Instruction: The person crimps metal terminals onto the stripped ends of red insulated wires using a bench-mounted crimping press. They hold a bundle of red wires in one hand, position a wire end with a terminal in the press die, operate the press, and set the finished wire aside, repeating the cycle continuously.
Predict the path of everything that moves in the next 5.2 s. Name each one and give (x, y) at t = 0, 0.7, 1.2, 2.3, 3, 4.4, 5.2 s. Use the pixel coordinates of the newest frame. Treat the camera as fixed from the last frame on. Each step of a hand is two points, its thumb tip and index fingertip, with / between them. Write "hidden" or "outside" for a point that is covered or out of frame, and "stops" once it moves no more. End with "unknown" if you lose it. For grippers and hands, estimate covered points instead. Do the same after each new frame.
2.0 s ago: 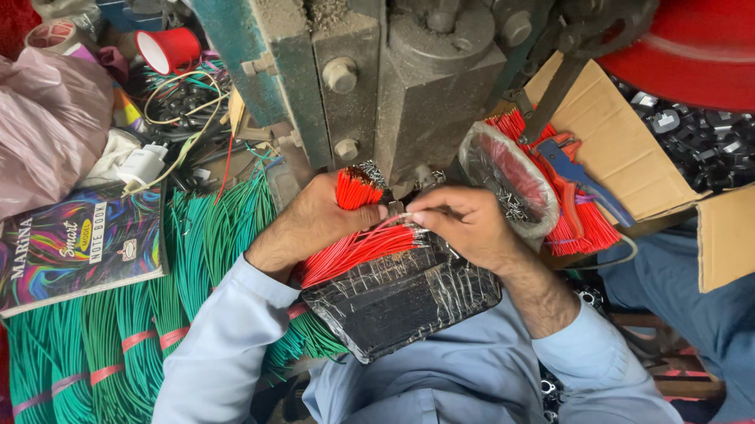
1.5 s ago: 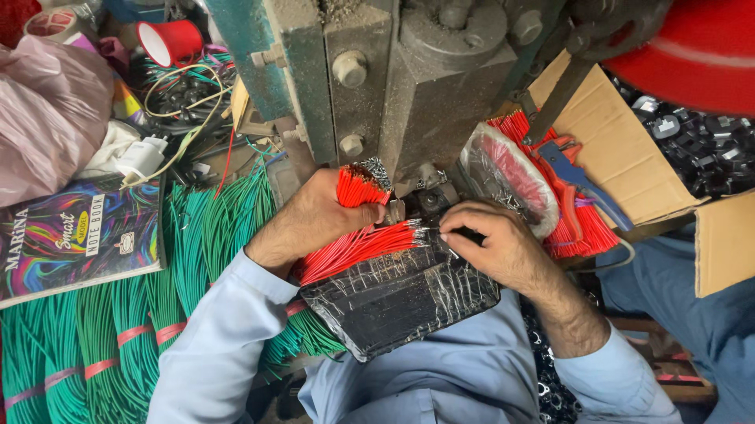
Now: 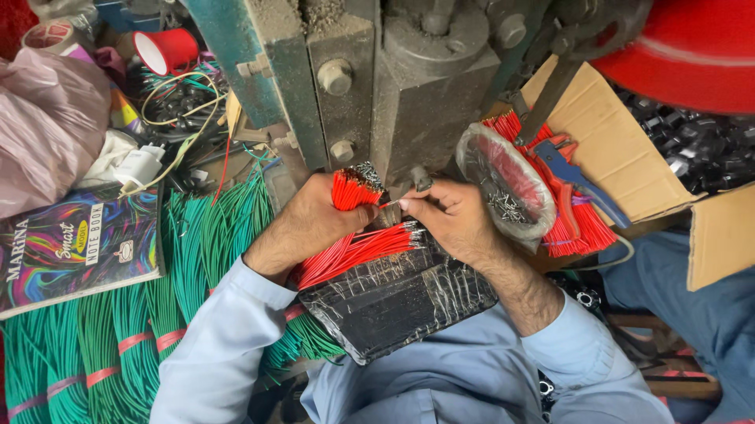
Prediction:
left hand: (370, 213)/(377, 206) (377, 220)/(380, 215) (372, 217)/(381, 212) (381, 219)/(385, 213) (384, 225)/(386, 216) (375, 215)/(379, 210) (377, 216)/(384, 208)
right hand: (406, 205)/(403, 200) (455, 241)/(457, 235) (421, 210)/(415, 198) (454, 244)/(443, 236) (447, 209)/(439, 203) (409, 204)/(407, 199) (472, 233)/(463, 225)

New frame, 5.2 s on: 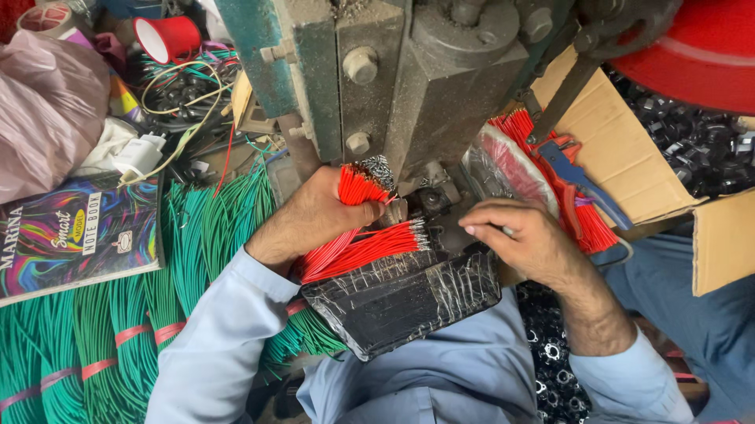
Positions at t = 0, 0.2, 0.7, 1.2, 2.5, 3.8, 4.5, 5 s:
right hand: (474, 231)/(464, 223) (482, 272)/(463, 253) (456, 215)/(449, 211) (421, 194)/(416, 190) (413, 201)/(411, 196) (411, 199)/(407, 196) (405, 199)/(401, 195) (412, 191)/(407, 182)

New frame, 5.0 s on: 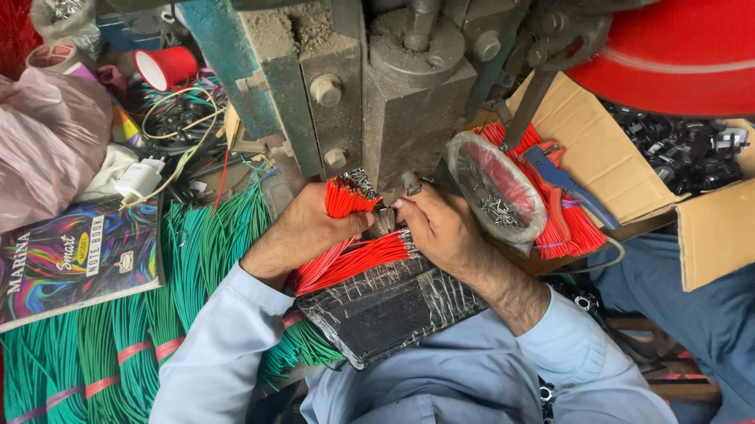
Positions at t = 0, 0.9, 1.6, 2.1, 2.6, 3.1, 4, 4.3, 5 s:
plastic bag of metal terminals: (497, 188) (497, 188) (482, 162) (477, 159) (482, 155) (484, 168) hidden hidden hidden
single red wire: (385, 208) (386, 208) (403, 236) (403, 236) (403, 236) (403, 236) (403, 236) (403, 236) hidden
right hand: (403, 202)/(398, 193) (410, 211)/(407, 206) (486, 197)/(476, 186) (482, 186)/(472, 172) (479, 188)/(474, 178) (487, 161)/(485, 156) (467, 236)/(459, 228) (467, 234)/(464, 222) (412, 209)/(409, 204)

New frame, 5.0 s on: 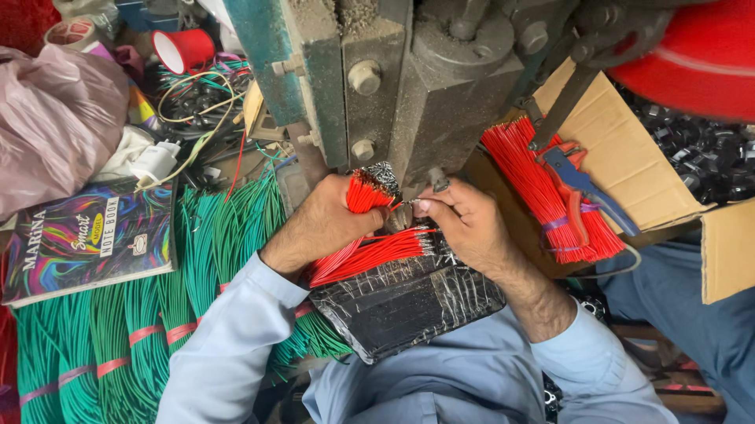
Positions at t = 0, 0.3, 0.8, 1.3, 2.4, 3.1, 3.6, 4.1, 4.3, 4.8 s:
single red wire: (399, 205) (396, 204) (391, 207) (413, 231) hidden hidden hidden hidden hidden hidden
single red wire: hidden hidden hidden (402, 220) (397, 205) (402, 229) hidden hidden hidden hidden
right hand: (426, 205)/(423, 199) (420, 198)/(417, 196) (414, 203)/(410, 199) (447, 240)/(445, 232) (416, 204)/(414, 203) (436, 219)/(428, 211) (463, 232)/(460, 226) (457, 206)/(452, 200) (433, 210)/(426, 200) (418, 205)/(416, 204)

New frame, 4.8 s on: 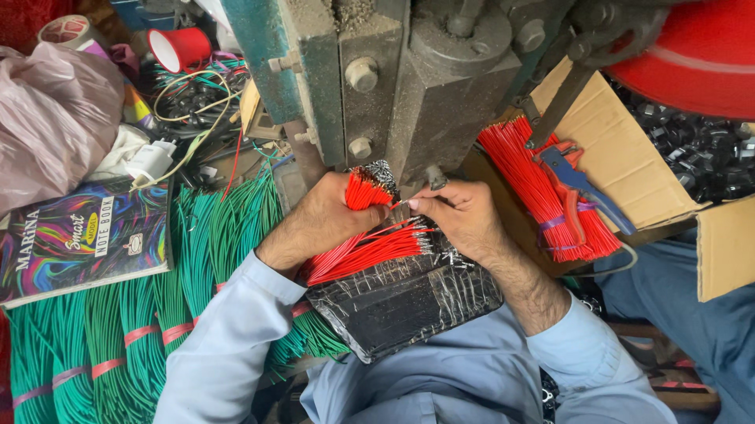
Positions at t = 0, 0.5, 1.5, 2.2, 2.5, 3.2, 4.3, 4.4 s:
single red wire: hidden hidden hidden (399, 205) (396, 209) (421, 235) hidden hidden
right hand: (415, 204)/(413, 203) (420, 214)/(414, 207) (470, 227)/(467, 224) (417, 206)/(415, 203) (415, 204)/(412, 202) (468, 247)/(462, 235) (417, 206)/(412, 201) (415, 205)/(413, 203)

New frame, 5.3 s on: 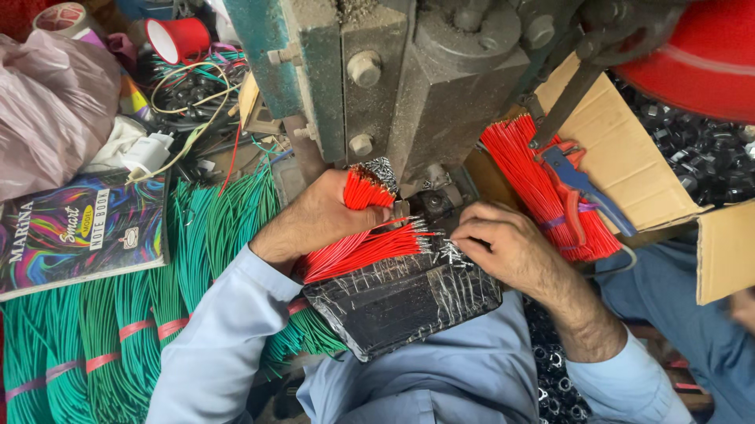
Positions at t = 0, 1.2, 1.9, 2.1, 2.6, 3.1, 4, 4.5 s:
single red wire: (395, 220) (398, 203) (393, 223) (418, 236) (418, 236) hidden hidden hidden
right hand: (459, 245)/(457, 236) (417, 206)/(415, 204) (426, 219)/(417, 211) (462, 239)/(455, 228) (466, 223)/(459, 215) (433, 199)/(426, 191) (413, 205)/(410, 199) (410, 205)/(406, 199)

